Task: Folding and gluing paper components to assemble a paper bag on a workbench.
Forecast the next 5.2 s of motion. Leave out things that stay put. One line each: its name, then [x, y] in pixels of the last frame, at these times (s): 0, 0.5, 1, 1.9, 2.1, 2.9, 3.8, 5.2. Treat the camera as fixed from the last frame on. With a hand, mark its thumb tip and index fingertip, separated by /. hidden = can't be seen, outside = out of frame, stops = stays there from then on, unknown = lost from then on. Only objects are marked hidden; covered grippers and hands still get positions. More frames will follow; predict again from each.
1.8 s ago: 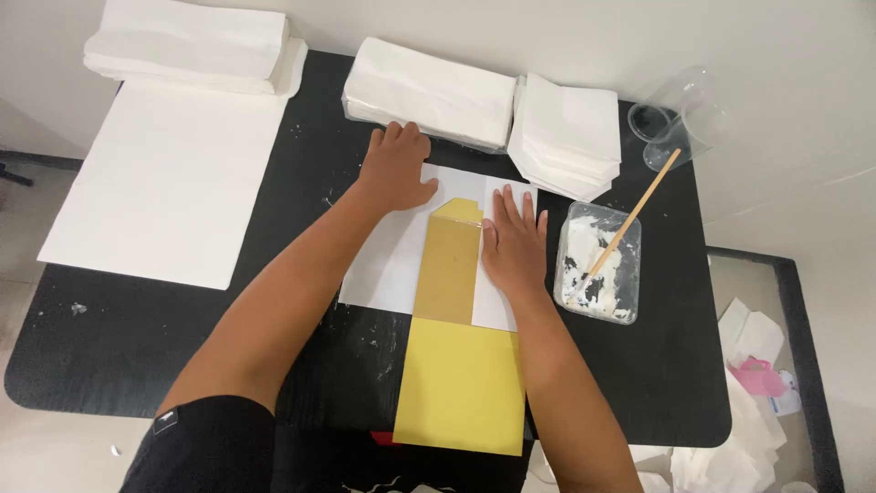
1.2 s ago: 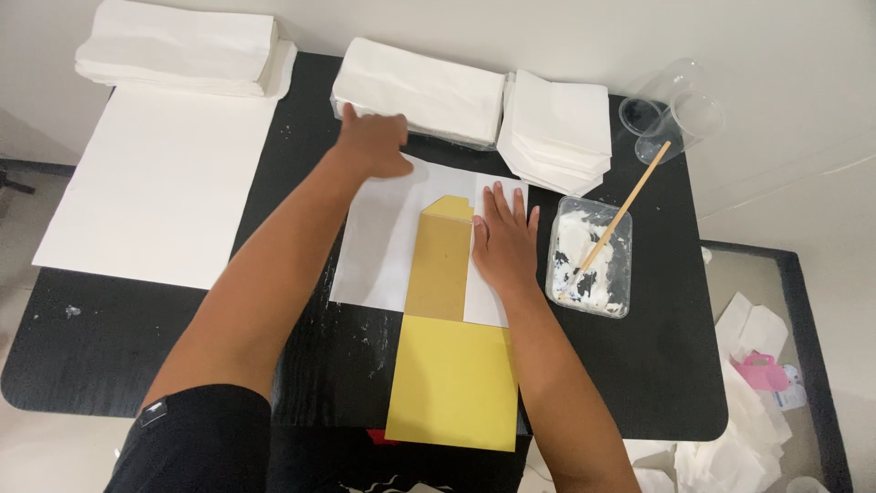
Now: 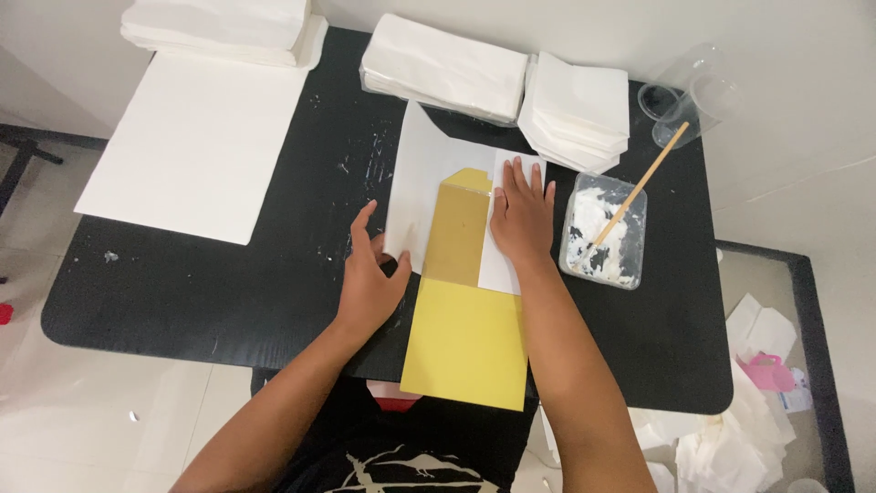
white paper bag sheet: [463, 215] [478, 212] [482, 216] [482, 216] [484, 216] [485, 216] [454, 203] [452, 199]
yellow cardboard template: [468, 330] [468, 330] [468, 330] [468, 330] [468, 330] [468, 330] [444, 325] [439, 315]
left hand: [406, 259]/[372, 204] [433, 253]/[422, 213] [461, 261]/[448, 212] [485, 331]/[488, 281] [491, 323]/[492, 275] [510, 178]/[513, 154] [451, 346]/[457, 287] [432, 332]/[450, 293]
right hand: [500, 189]/[507, 164] [503, 191]/[510, 163] [518, 210]/[526, 161] [516, 206]/[525, 161] [509, 183]/[527, 161] [523, 183]/[531, 158] [483, 196]/[495, 162] [474, 191]/[484, 165]

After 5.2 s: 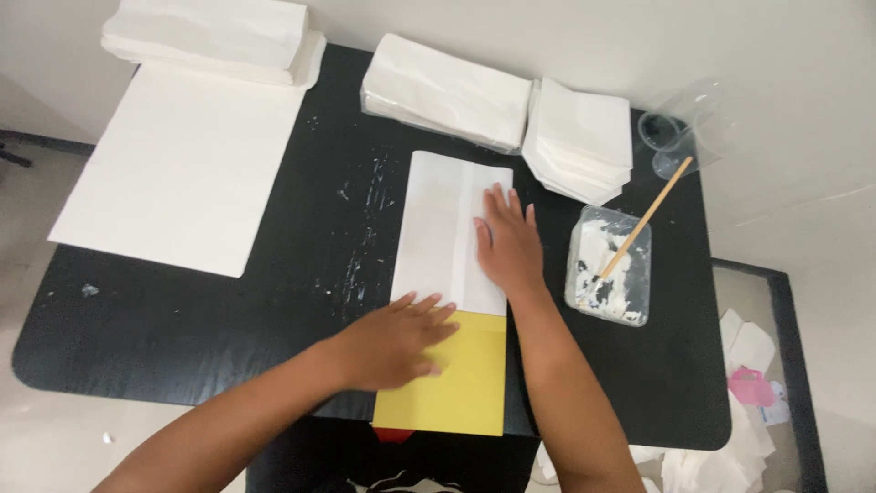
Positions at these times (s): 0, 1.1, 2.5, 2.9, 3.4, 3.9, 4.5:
left hand: [435, 373]/[453, 330] [430, 190]/[420, 172] [432, 191]/[428, 174] [445, 195]/[449, 175] [454, 220]/[463, 205] [456, 230]/[466, 224] [444, 253]/[448, 246]
right hand: [477, 220]/[486, 192] [486, 198]/[499, 190] [488, 195]/[497, 193] [474, 201]/[483, 188] [484, 217]/[472, 192] [488, 213]/[478, 185] [453, 218]/[476, 185]

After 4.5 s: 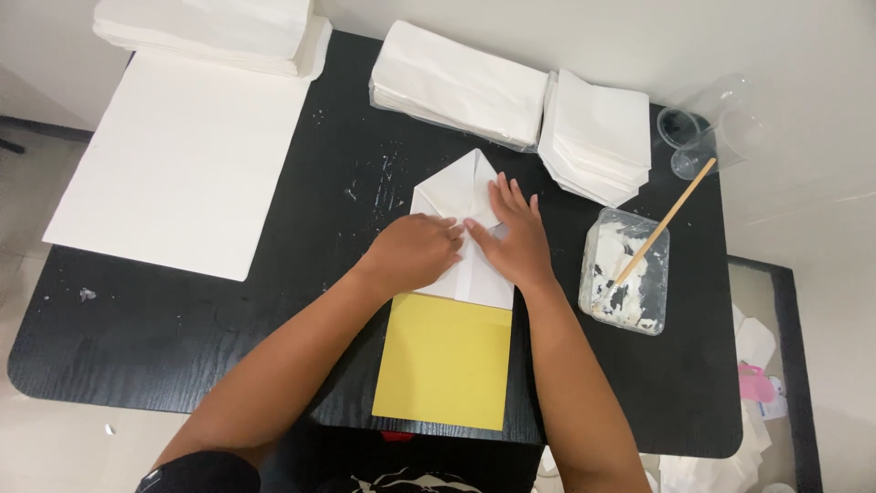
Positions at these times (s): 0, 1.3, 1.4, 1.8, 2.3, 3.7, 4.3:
left hand: [456, 255]/[459, 247] [455, 234]/[465, 220] [449, 220]/[457, 217] [481, 200]/[485, 165] [492, 227]/[493, 154] [479, 257]/[489, 151] [479, 259]/[489, 154]
right hand: [466, 219]/[490, 183] [463, 220]/[472, 186] [462, 223]/[474, 184] [451, 234]/[480, 181] [450, 247]/[492, 177] [470, 230]/[504, 181] [467, 231]/[491, 188]

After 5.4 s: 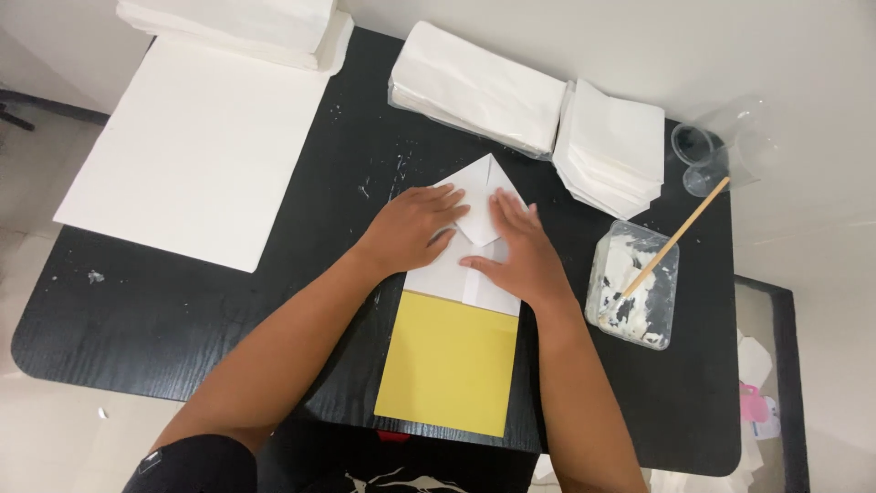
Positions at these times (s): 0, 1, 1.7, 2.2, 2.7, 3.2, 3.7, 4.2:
white paper bag sheet: [472, 234] [472, 240] [469, 254] [468, 255] [468, 255] [467, 253] [466, 259] [463, 248]
yellow cardboard template: [452, 352] [452, 352] [450, 381] [449, 381] [449, 381] [449, 381] [436, 389] [443, 385]
left hand: [452, 232]/[468, 211] [459, 246]/[468, 228] [465, 241]/[466, 234] [462, 238]/[467, 220] [462, 238]/[468, 226] [462, 232]/[450, 197] [467, 235]/[448, 202] [459, 220]/[441, 192]
right hand: [465, 263]/[490, 200] [477, 252]/[473, 253] [482, 233]/[480, 228] [480, 220]/[479, 215] [484, 221]/[483, 219] [485, 226]/[516, 210] [477, 226]/[509, 209] [476, 224]/[516, 184]

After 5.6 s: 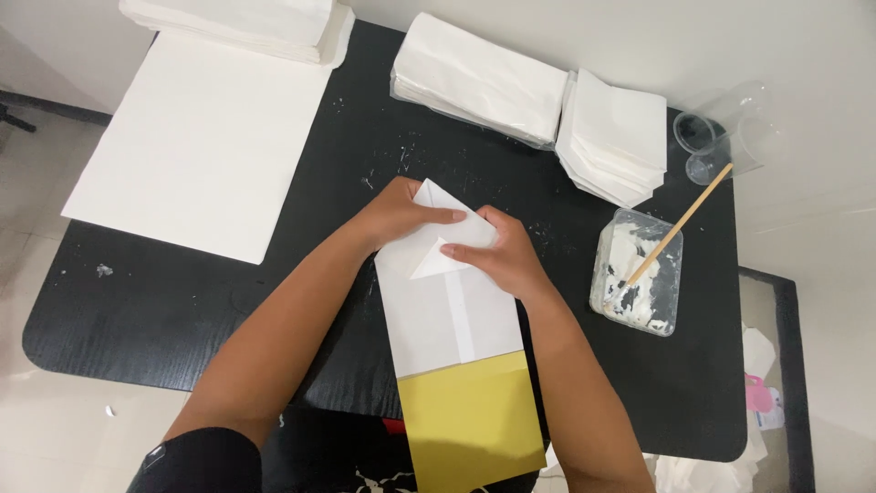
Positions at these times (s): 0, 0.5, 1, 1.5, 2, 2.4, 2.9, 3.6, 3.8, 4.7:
white paper bag sheet: [443, 274] [449, 278] [482, 246] [474, 255] [476, 250] [477, 250] [478, 245] stops
yellow cardboard template: [469, 408] [470, 406] [471, 375] [477, 388] [472, 384] [468, 381] [460, 370] stops
left hand: [465, 221]/[452, 216] [465, 215]/[471, 209] [487, 180]/[499, 167] [494, 196]/[508, 183] [495, 208]/[510, 195] [498, 214]/[515, 199] [491, 201]/[478, 164] [490, 207]/[488, 162] [470, 176]/[473, 180] [460, 165]/[466, 176]
right hand: [443, 252]/[464, 238] [450, 242]/[467, 231] [485, 211]/[507, 209] [476, 223]/[495, 215] [479, 218]/[496, 209] [484, 219]/[499, 211] [490, 212]/[508, 206] [518, 190]/[517, 210] [501, 193]/[513, 209] [495, 197]/[516, 208]

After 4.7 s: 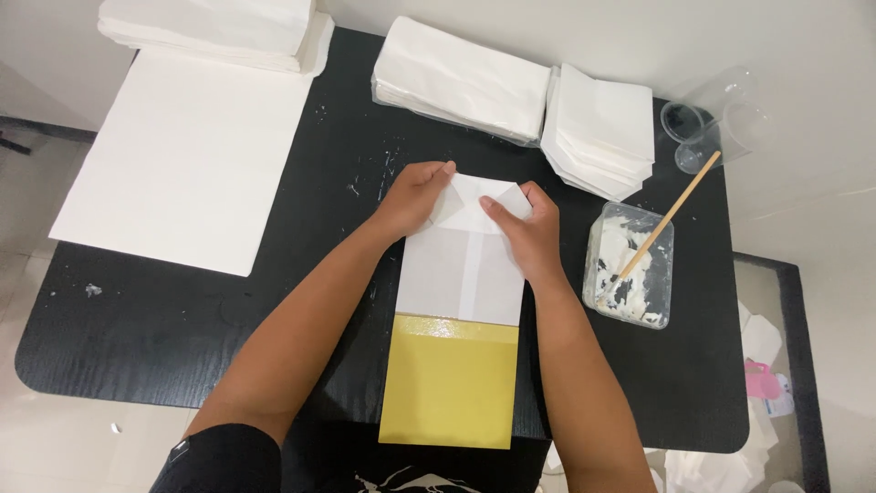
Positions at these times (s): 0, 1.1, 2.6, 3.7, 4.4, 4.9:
yellow cardboard template: [450, 370] [444, 362] [446, 349] stops
wooden glue brush: [668, 216] [668, 216] [665, 217] [762, 233] [776, 231] [793, 258]
left hand: [446, 168]/[453, 178] [456, 164]/[456, 170] [445, 225]/[447, 206] [451, 226]/[452, 208] [447, 224]/[452, 205] [441, 227]/[434, 170]
right hand: [481, 198]/[503, 208] [481, 190]/[497, 199] [655, 219]/[667, 216] [740, 236]/[723, 229] [755, 237]/[728, 232] [796, 253]/[792, 249]

